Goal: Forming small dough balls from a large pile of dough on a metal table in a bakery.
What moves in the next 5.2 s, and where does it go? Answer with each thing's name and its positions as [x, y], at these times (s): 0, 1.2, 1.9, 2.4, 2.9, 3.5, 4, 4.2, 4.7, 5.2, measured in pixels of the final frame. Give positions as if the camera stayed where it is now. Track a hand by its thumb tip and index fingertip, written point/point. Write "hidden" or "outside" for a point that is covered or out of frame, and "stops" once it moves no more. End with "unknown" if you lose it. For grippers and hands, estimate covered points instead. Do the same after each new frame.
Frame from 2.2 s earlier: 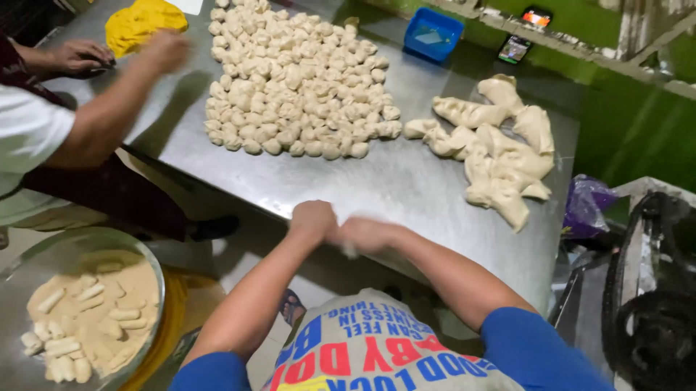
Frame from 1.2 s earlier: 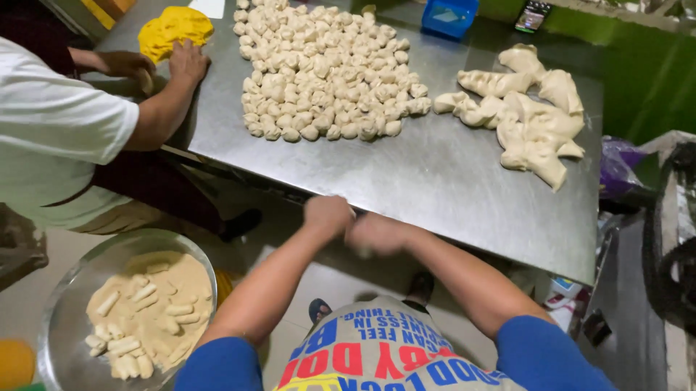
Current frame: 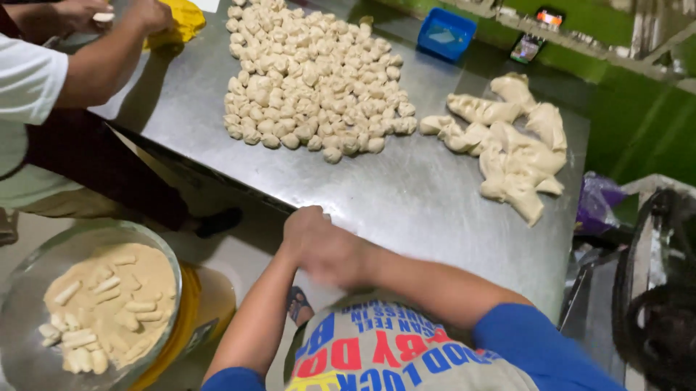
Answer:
pale dough strip: [514, 197] [523, 187] [447, 218] [433, 236] [433, 200] [422, 221] [435, 210] [412, 203] [364, 186] [406, 169]
left hand: [326, 220]/[319, 222] [494, 210]/[498, 204] [443, 234]/[443, 199] [420, 273]/[424, 241] [425, 197]/[423, 173] [490, 232]/[491, 201] [486, 192]/[479, 197] [467, 158]/[473, 156] [397, 166]/[374, 160] [424, 174]/[408, 171]
right hand: [299, 276]/[288, 265] [520, 203]/[526, 190] [448, 209]/[455, 191] [422, 260]/[431, 237] [434, 190]/[450, 176] [480, 220]/[471, 218] [491, 180]/[481, 169] [455, 153]/[454, 149] [420, 202]/[429, 207] [429, 153]/[422, 146]

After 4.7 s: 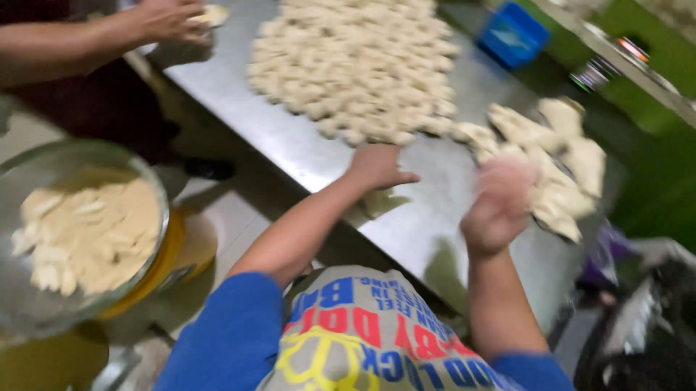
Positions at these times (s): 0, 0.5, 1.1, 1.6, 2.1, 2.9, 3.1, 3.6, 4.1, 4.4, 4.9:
pale dough strip: [377, 187] [421, 183] [389, 176] [405, 177] [404, 179] [387, 176] [380, 165] [413, 179] [398, 159] [391, 150] [399, 152]
left hand: [418, 175]/[395, 161] [444, 192]/[427, 183] [446, 158]/[413, 146] [433, 177]/[420, 178] [456, 175]/[416, 163] [405, 174]/[391, 180] [405, 163]/[396, 161] [418, 189]/[412, 178] [433, 170]/[407, 152] [412, 169]/[408, 139] [415, 147]/[407, 154]
right hand: [432, 222]/[440, 229] [456, 173]/[451, 163] [435, 162]/[444, 154] [433, 166]/[427, 159] [549, 148]/[544, 128] [410, 160]/[405, 184] [432, 174]/[417, 180] [434, 169]/[426, 166] [518, 101]/[565, 78] [395, 149]/[392, 152] [425, 199]/[418, 203]

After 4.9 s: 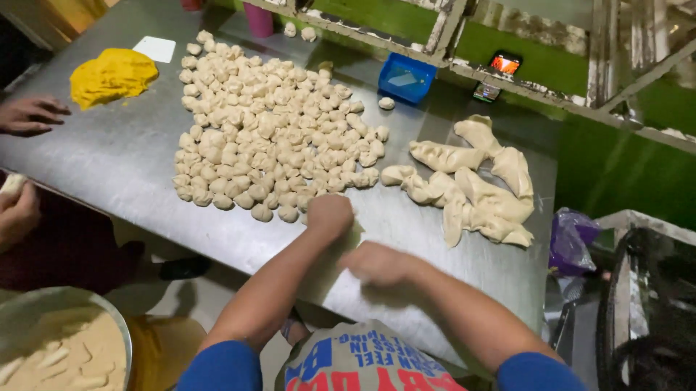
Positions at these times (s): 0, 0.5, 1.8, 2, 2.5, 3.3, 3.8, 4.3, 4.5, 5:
pale dough strip: [332, 217] [343, 209] [330, 208] [320, 195] [334, 171] [313, 200] [314, 211] hidden hidden hidden
twisted dough strip: [411, 182] [411, 182] [411, 182] [411, 182] [411, 182] [411, 182] [411, 182] [426, 190] [441, 224] [374, 279]
left hand: [344, 209]/[341, 216] [357, 222]/[346, 188] [340, 203]/[335, 208] [332, 188]/[329, 197] [336, 180]/[341, 150] [325, 201]/[316, 203] [330, 207]/[324, 194] [426, 205]/[431, 170] [436, 225]/[434, 221] [371, 302]/[375, 266]
right hand: [351, 269]/[349, 272] [347, 215]/[346, 195] [337, 184]/[334, 193] [328, 188]/[338, 203] [330, 175]/[332, 170] [360, 156]/[373, 136] [415, 239]/[410, 234] [477, 327]/[471, 319] [455, 298]/[468, 275] [369, 300]/[389, 256]

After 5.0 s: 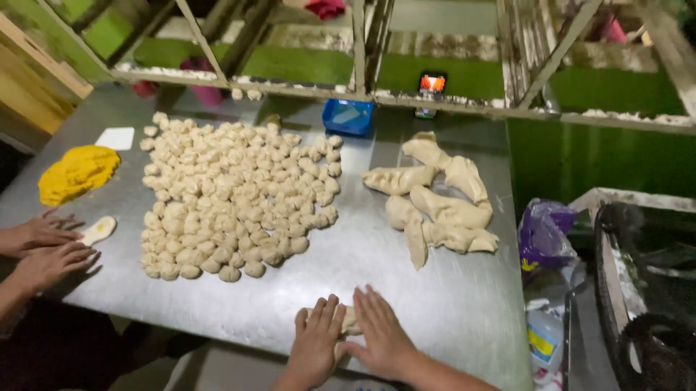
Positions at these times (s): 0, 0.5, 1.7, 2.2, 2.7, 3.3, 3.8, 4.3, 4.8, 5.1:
twisted dough strip: [346, 320] [339, 305] [320, 321] [315, 317] [290, 304] [299, 289] [290, 297] [293, 296] [294, 291] [286, 296]
left hand: [349, 344]/[344, 306] [322, 326]/[328, 311] [373, 332]/[352, 286] [358, 295]/[355, 287] [299, 270]/[289, 272] [315, 280]/[302, 247] [302, 265]/[296, 267] [299, 279]/[301, 252] [300, 257]/[300, 262] [301, 275]/[288, 248]
right hand: [341, 345]/[354, 294] [339, 318]/[341, 295] [375, 315]/[362, 313] [341, 301]/[344, 282] [261, 353]/[289, 345] [311, 272]/[302, 266] [297, 339]/[320, 341] [292, 268]/[291, 263] [309, 346]/[320, 340] [316, 207]/[321, 179]

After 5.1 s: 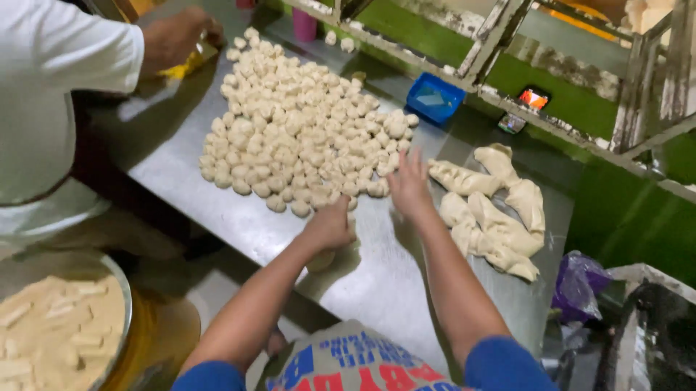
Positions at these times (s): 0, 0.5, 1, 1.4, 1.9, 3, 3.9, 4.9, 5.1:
twisted dough strip: [327, 248] [325, 241] [322, 236] [320, 241] [303, 189] [306, 179] [302, 188] [294, 169] [307, 174]
left hand: [356, 233]/[349, 204] [349, 220]/[346, 239] [344, 241]/[343, 195] [342, 215]/[343, 233] [319, 184]/[325, 150] [331, 189]/[321, 161] [323, 171]/[315, 170] [317, 166]/[305, 165] [328, 182]/[321, 159]
right hand: [390, 177]/[403, 152] [337, 210]/[345, 231] [354, 216]/[350, 208] [332, 210]/[343, 222] [348, 146]/[367, 112] [373, 131]/[372, 132] [304, 200]/[299, 202] [285, 186]/[282, 186] [345, 141]/[354, 129]

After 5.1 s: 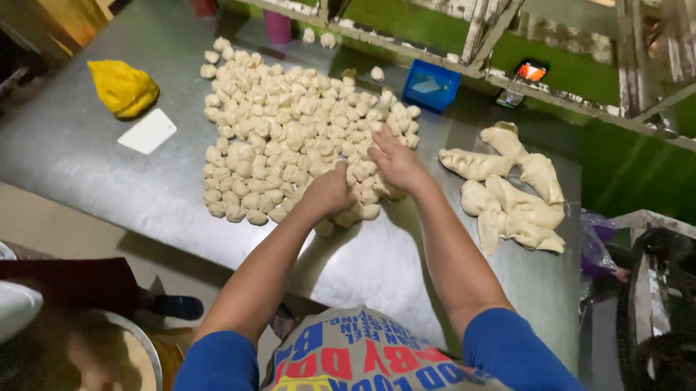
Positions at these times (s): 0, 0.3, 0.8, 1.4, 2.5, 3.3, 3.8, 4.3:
twisted dough strip: [335, 193] [360, 201] [308, 199] [315, 247] hidden hidden hidden hidden
thick tapered dough piece: [483, 212] [483, 212] [483, 212] [485, 212] [433, 295] [445, 285] [424, 238] [417, 251]
left hand: [360, 198]/[345, 173] [368, 210]/[354, 205] [324, 194]/[314, 194] [333, 250]/[317, 251] [384, 319]/[372, 300] [434, 324]/[433, 290] [437, 240]/[429, 219] [429, 244]/[420, 213]
right hand: [368, 151]/[373, 135] [367, 193]/[356, 187] [315, 187]/[331, 175] [464, 228]/[492, 224] [406, 322]/[423, 285] [469, 299]/[491, 274] [436, 233]/[443, 208] [429, 226]/[437, 206]

